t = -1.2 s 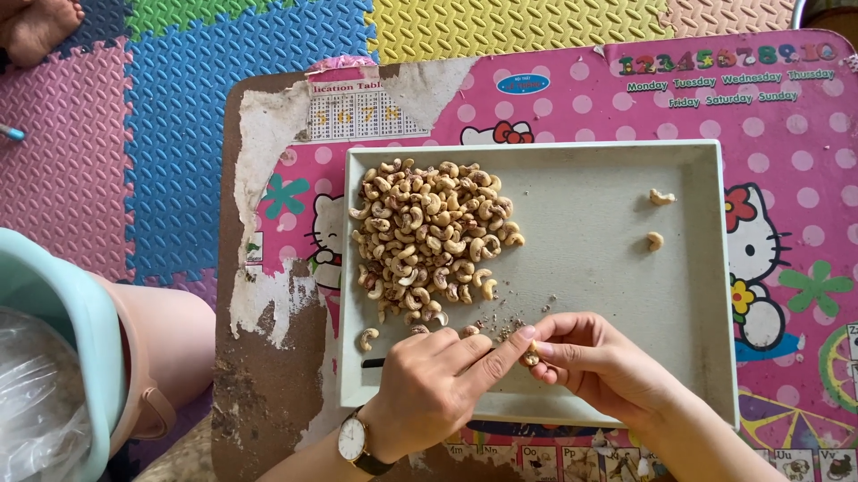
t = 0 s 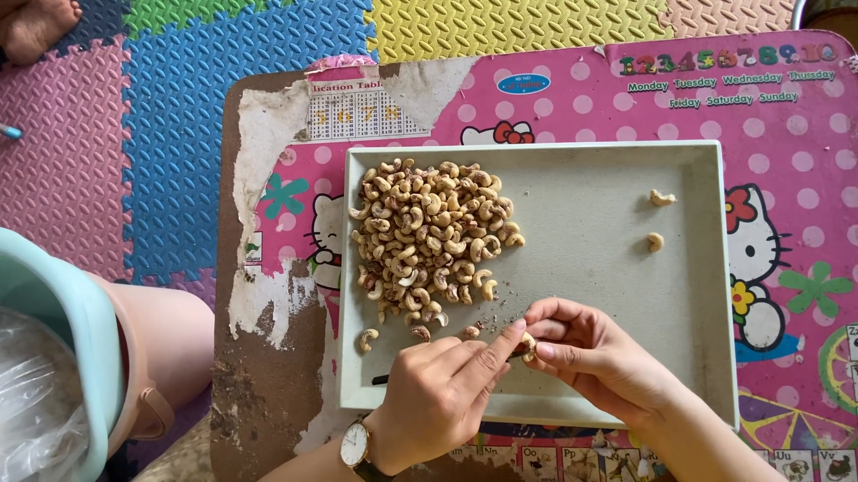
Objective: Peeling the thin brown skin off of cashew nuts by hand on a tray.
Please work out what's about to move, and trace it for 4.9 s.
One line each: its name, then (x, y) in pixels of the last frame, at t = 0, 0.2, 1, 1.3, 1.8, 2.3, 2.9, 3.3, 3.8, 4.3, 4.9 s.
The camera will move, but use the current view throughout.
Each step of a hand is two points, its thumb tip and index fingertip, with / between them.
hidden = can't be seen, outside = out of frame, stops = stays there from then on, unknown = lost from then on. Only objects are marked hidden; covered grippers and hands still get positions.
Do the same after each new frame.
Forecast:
left hand: (499, 367)/(518, 320) (495, 368)/(520, 324) (491, 367)/(517, 324) (489, 365)/(517, 324) (487, 355)/(517, 321) (488, 350)/(519, 317) (485, 365)/(519, 328) (488, 356)/(523, 325) (482, 364)/(522, 326) (485, 355)/(522, 326) (491, 366)/(523, 326)
right hand: (541, 349)/(527, 318) (540, 351)/(529, 323) (536, 353)/(529, 328) (536, 352)/(530, 329) (534, 349)/(532, 332) (535, 348)/(534, 330) (534, 354)/(535, 334) (533, 353)/(535, 333) (531, 355)/(535, 329) (532, 353)/(529, 324) (536, 352)/(524, 332)

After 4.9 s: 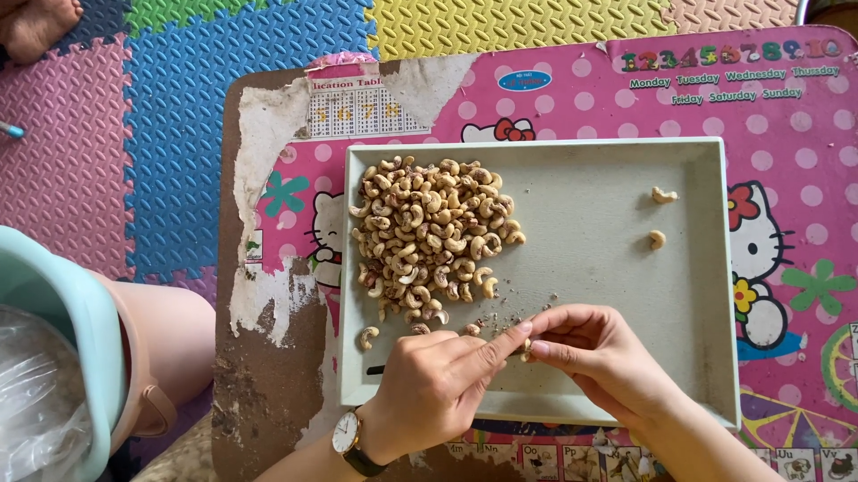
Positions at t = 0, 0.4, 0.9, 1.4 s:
left hand: (492, 365)/(524, 325) (492, 353)/(532, 329) (490, 367)/(530, 343) (498, 360)/(511, 321)

